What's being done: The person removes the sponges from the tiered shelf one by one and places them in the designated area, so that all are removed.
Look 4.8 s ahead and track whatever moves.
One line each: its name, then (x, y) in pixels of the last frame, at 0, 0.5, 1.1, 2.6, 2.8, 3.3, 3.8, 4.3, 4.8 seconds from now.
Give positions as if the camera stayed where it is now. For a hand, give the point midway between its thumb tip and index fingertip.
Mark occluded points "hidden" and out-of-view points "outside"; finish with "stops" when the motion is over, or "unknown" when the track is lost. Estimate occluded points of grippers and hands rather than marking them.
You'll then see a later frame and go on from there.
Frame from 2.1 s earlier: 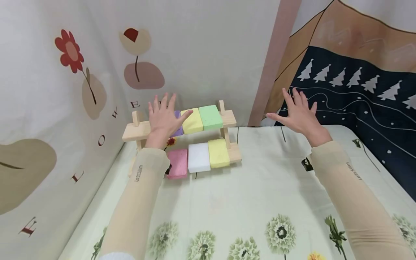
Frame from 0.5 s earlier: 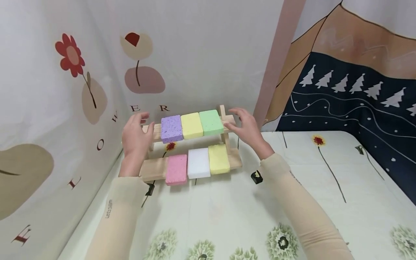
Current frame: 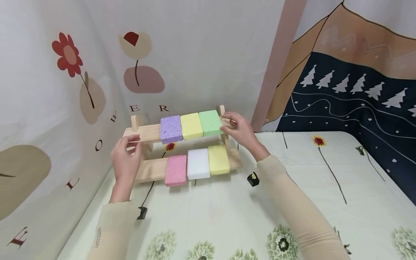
green sponge: (211, 122) (211, 122) (210, 122) (221, 128) (228, 128) (240, 131) (248, 130) (252, 136) (253, 143)
left hand: (132, 139) (131, 153) (131, 163) stops
right hand: (215, 122) (211, 124) (211, 127) (225, 132) (232, 133) (244, 136) (252, 136) (256, 141) (257, 146)

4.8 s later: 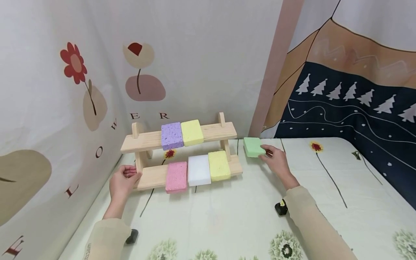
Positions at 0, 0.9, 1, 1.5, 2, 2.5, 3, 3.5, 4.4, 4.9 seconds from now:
right hand: (256, 151) (256, 158) (256, 159) (257, 158) (257, 152) (248, 145) (235, 140) (221, 134) (200, 132) (196, 129)

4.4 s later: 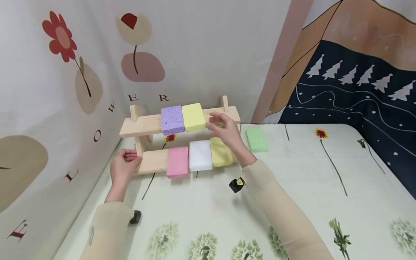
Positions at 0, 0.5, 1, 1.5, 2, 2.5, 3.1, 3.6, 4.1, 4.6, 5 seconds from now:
yellow sponge: (193, 116) (193, 116) (194, 114) (200, 112) (208, 111) (219, 112) (244, 115) (263, 118) (275, 124) (275, 134) (275, 136)
right hand: (202, 119) (198, 115) (200, 116) (206, 115) (214, 115) (226, 116) (251, 120) (269, 123) (280, 129) (281, 137) (281, 138)

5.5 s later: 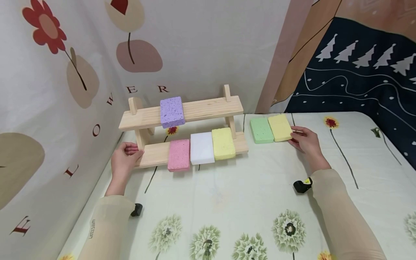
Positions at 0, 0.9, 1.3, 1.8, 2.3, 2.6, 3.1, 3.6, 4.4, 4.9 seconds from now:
right hand: (287, 130) (287, 130) (289, 130) (290, 129) (289, 129) (288, 131) (283, 134) (276, 134) (262, 130) (249, 127)

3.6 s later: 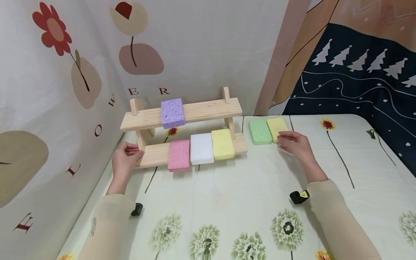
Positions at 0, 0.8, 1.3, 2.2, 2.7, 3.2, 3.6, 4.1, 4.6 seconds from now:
right hand: (274, 135) (260, 131) (248, 128) (225, 123) (204, 121) (189, 120) (179, 118) (173, 113) (177, 115)

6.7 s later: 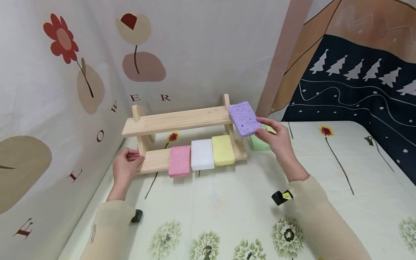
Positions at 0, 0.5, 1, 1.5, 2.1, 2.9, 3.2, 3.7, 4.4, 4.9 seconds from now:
purple sponge: (244, 119) (264, 118) (284, 118) (296, 122) (299, 128) (297, 134) stops
right hand: (253, 123) (272, 123) (292, 123) (303, 128) (305, 133) (303, 138) (303, 140) (303, 140) (307, 141) (298, 139)

